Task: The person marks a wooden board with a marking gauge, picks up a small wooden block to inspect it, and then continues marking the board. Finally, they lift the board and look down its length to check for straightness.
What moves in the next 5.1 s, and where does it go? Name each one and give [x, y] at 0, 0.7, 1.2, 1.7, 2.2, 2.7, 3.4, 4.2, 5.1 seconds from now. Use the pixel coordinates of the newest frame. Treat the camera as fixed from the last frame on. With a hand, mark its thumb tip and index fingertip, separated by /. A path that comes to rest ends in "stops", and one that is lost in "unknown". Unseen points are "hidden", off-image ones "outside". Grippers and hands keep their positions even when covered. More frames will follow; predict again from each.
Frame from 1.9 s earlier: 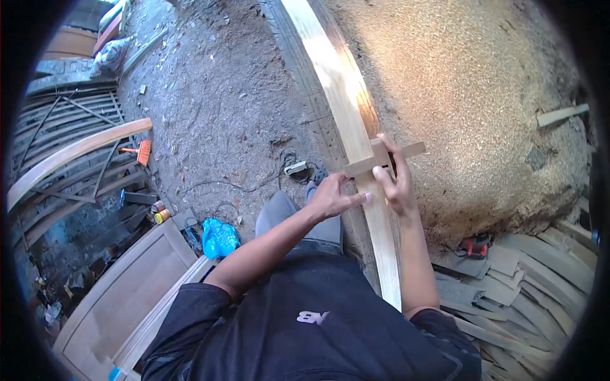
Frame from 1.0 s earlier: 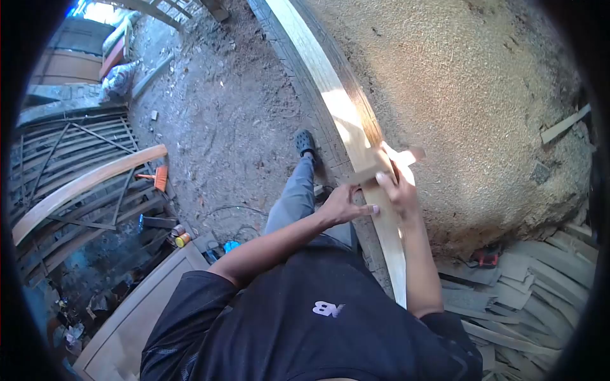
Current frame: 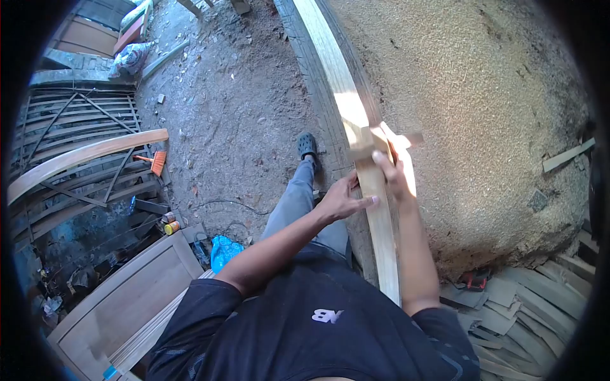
wooden marking gauge: [380, 146] [350, 61] [352, 60] [346, 49] [339, 34] [336, 30] outside stops
long pale wooden board: [362, 152] [353, 126] [351, 114] [350, 112] [349, 102] [346, 95] [344, 86] [329, 55] [318, 28]
left hand: [377, 200]/[370, 172] [372, 189]/[365, 166] [365, 153]/[357, 141] [353, 127]/[339, 106] [354, 110]/[346, 99] [345, 79]/[330, 68] [346, 81]/[327, 67] [325, 33]/[314, 31] [318, 20]/[307, 20]
right hand: [372, 144]/[377, 117] [346, 68]/[351, 47] [345, 62]/[348, 44] [338, 50]/[343, 31] [330, 33]/[336, 19] [327, 29]/[333, 16] outside stops

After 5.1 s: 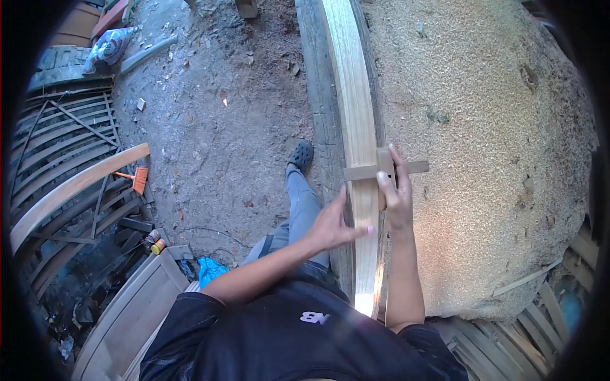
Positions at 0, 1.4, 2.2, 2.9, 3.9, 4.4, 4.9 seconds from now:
wooden marking gauge: [386, 170] [377, 84] outside [361, 11] outside outside outside
long pale wooden board: [367, 250] [361, 240] [358, 222] [357, 195] [356, 188] [358, 177] [358, 181]
left hand: [372, 236]/[354, 189] [368, 141]/[341, 107] [366, 126]/[345, 98] [361, 91]/[343, 70] [360, 94]/[339, 74] [359, 92]/[334, 74] [358, 88]/[335, 70]
right hand: [380, 168]/[389, 139] [368, 83]/[377, 58] [350, 2]/outside [351, 8]/outside outside outside outside

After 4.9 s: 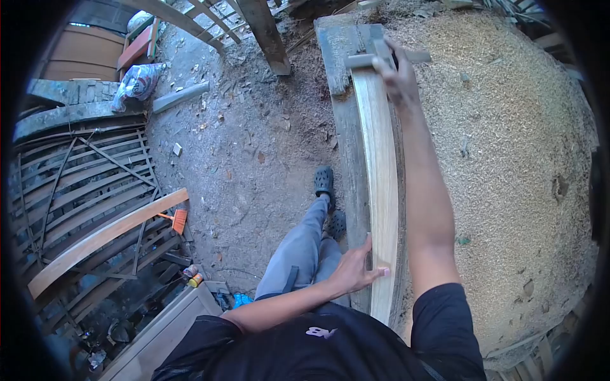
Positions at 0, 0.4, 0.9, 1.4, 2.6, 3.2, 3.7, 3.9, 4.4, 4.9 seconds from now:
wooden marking gauge: [383, 58] [404, 45] [426, 354] outside outside outside outside outside outside [489, 361]
long pale wooden board: [384, 267] [381, 263] [380, 242] [394, 313] [394, 313] [394, 313] [394, 313] [394, 313] [346, 329] [349, 324]
left hand: [386, 272]/[372, 235] [384, 273]/[375, 239] [388, 273]/[381, 251] [267, 290]/[261, 272] [313, 372]/[311, 370] [288, 373]/[289, 373] outside outside outside outside
right hand: [376, 66]/[385, 43] [390, 44]/[401, 28] [437, 353]/[451, 334] outside outside outside outside outside outside/[449, 380] [489, 355]/[494, 352]

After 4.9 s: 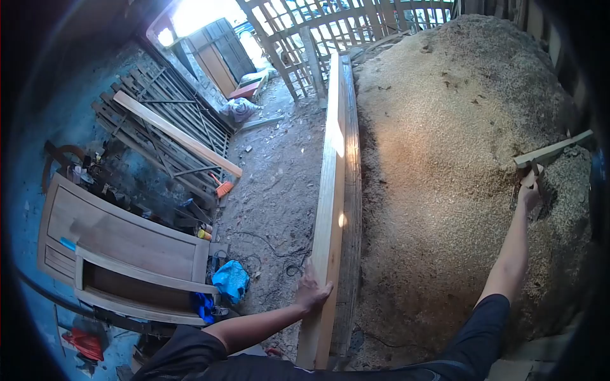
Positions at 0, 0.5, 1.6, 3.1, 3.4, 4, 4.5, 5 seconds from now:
long pale wooden board: [332, 195] [343, 176] [361, 190] [361, 190] [364, 193] [362, 194] [358, 201] [327, 147]
left hand: [329, 283]/[308, 257] [331, 282]/[309, 258] [216, 339]/[222, 345] [247, 330]/[251, 310] [81, 157]/[71, 140] [260, 348]/[269, 339] [277, 343]/[301, 341] [152, 325]/[166, 348]
right hand: [528, 179]/[534, 178] [427, 323]/[438, 317] [295, 363]/[319, 352] [290, 365]/[316, 357] [291, 364]/[317, 355] [289, 365]/[317, 357] [262, 370]/[285, 361] [143, 366]/[135, 365]

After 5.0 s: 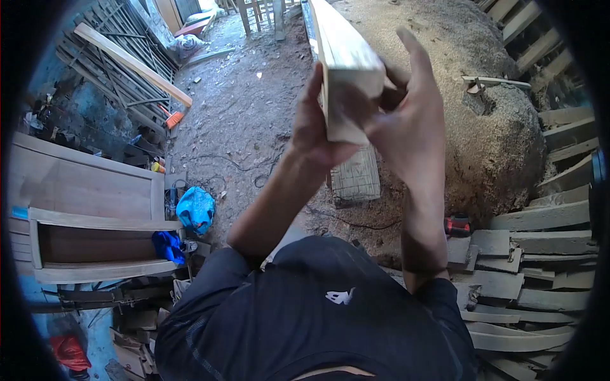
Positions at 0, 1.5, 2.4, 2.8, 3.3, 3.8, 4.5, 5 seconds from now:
long pale wooden board: [339, 38] [315, 3] [328, 72] [330, 72] [331, 76] [326, 71] [321, 71] [330, 72]
left hand: [310, 69]/[365, 66] [284, 33]/[338, 31] [320, 161]/[350, 159] [306, 189]/[306, 188] [274, 262]/[277, 263] [288, 243]/[290, 243] [296, 235]/[296, 234] [293, 246]/[294, 245]
right hand: [340, 90]/[402, 37] [308, 38]/outside [320, 190]/[359, 141] [349, 202]/[369, 169] [346, 210]/[365, 183] [336, 201]/[351, 169] [336, 193]/[348, 166] [339, 192]/[348, 168]

